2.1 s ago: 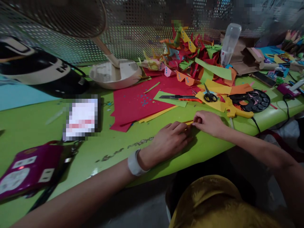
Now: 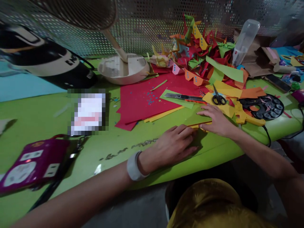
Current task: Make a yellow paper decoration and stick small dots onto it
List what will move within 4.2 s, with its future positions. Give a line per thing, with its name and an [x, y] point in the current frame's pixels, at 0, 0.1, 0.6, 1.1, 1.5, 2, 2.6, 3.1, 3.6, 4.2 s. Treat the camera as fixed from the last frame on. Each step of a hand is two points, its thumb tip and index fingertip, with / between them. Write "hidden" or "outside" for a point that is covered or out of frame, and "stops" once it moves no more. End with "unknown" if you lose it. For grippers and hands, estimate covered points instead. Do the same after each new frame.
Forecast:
folded yellow paper decoration: [197, 125] [198, 125] [196, 125] [197, 126] [195, 127] [196, 128] [194, 131] [188, 137] [188, 131] [187, 127]
left hand: [197, 148]/[192, 140] [197, 148]/[192, 140] [197, 149]/[192, 142] [194, 148]/[193, 143] [192, 149]/[193, 145] [193, 149]/[196, 139] [192, 130]/[195, 122] [196, 137]/[196, 139] [194, 130]/[196, 130] [194, 132]/[195, 131]
right hand: [199, 126]/[196, 114] [199, 127]/[196, 114] [200, 127]/[195, 114] [197, 127]/[194, 114] [199, 126]/[194, 115] [202, 130]/[205, 127] [202, 130]/[204, 131] [195, 128]/[195, 127] [189, 124]/[199, 124] [196, 113]/[198, 117]

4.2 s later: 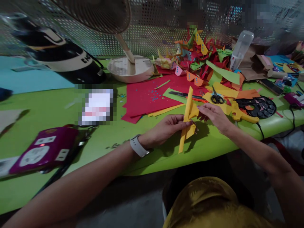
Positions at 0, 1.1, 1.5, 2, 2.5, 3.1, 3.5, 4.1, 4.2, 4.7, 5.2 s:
folded yellow paper decoration: [188, 120] [181, 111] [179, 109] [179, 106] [180, 105] [180, 105] [181, 106] [181, 106] [180, 106] [178, 105] [175, 103]
left hand: [194, 124]/[195, 125] [189, 115]/[189, 114] [188, 115]/[189, 115] [184, 112]/[186, 115] [190, 119]/[190, 117] [192, 119]/[193, 119] [192, 119]/[193, 119] [191, 119]/[192, 120] [191, 119]/[192, 120] [190, 118]/[191, 120] [186, 112]/[186, 114]
right hand: [196, 109]/[198, 113] [188, 130]/[185, 129] [187, 129]/[186, 128] [188, 125]/[192, 128] [188, 120]/[192, 126] [189, 120]/[195, 127] [189, 121]/[195, 127] [188, 121]/[194, 126] [189, 121]/[194, 127] [187, 122]/[192, 126] [191, 114]/[196, 112]

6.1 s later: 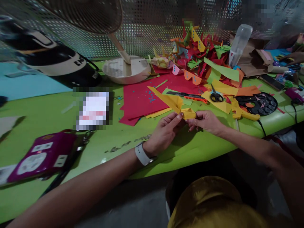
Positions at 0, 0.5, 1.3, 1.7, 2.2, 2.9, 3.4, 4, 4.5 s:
folded yellow paper decoration: [175, 105] [175, 104] [189, 104] [189, 126] [185, 127] [172, 106] [179, 113] [176, 109] [175, 109]
left hand: [186, 116]/[187, 116] [186, 115]/[187, 115] [184, 114]/[184, 111] [189, 126]/[192, 125] [179, 120]/[181, 120] [177, 103]/[179, 106] [185, 112]/[182, 116] [185, 110]/[185, 114] [185, 113]/[187, 114]
right hand: [183, 123]/[189, 125] [183, 123]/[190, 124] [184, 139]/[191, 143] [192, 123]/[196, 123] [194, 129]/[201, 129] [189, 124]/[190, 125] [190, 126]/[182, 127] [189, 124]/[187, 121] [188, 119]/[192, 119]

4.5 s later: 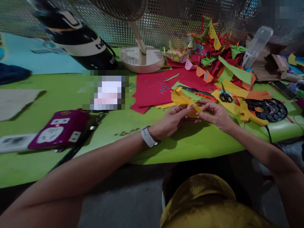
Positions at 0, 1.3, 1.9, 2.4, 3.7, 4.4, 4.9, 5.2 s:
folded yellow paper decoration: [186, 103] [188, 104] [188, 105] [187, 106] [184, 103] [183, 103] [181, 107] [181, 107]
left hand: [196, 108]/[196, 110] [198, 114]/[199, 111] [197, 113]/[193, 115] [197, 111]/[195, 116] [194, 109]/[193, 117] [192, 107]/[195, 114] [198, 114]/[195, 117] [196, 112]/[193, 116]
right hand: [197, 115]/[201, 115] [196, 110]/[201, 113] [194, 112]/[202, 114] [195, 112]/[200, 116] [193, 116]/[197, 119] [195, 118]/[196, 121] [193, 122]/[196, 126] [192, 120]/[198, 126]

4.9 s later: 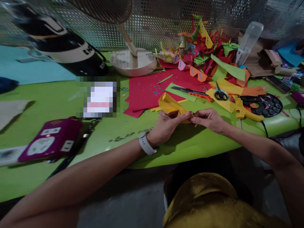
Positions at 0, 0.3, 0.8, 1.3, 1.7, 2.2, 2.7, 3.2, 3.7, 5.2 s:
folded yellow paper decoration: [174, 108] [175, 108] [175, 110] [185, 104] [184, 104] [186, 104] [186, 92] [192, 103] [191, 107] [193, 111]
left hand: [192, 114]/[190, 117] [191, 112]/[188, 116] [188, 111]/[186, 111] [184, 106]/[185, 107] [184, 105]/[184, 107] [184, 105]/[183, 100] [173, 97]/[185, 99] [193, 115]/[191, 114] [189, 116]/[188, 115] [182, 119]/[182, 117]
right hand: [188, 122]/[192, 126] [186, 120]/[193, 126] [188, 120]/[193, 123] [194, 112]/[201, 116] [195, 112]/[200, 116] [198, 110]/[200, 115] [202, 106]/[197, 104] [199, 115]/[192, 110] [196, 110]/[199, 110] [247, 118]/[242, 108]

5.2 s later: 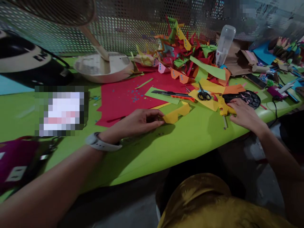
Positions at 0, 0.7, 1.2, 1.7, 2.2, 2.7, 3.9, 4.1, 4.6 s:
yellow hot glue gun: [225, 107] [234, 103] [230, 91] [253, 72] [189, 105] [185, 113] [183, 115] stops
right hand: [231, 114]/[226, 105] [235, 110]/[235, 104] [225, 93]/[227, 92] [243, 75]/[248, 75] [184, 117]/[186, 111] [182, 121]/[189, 118] [181, 124]/[190, 120] stops

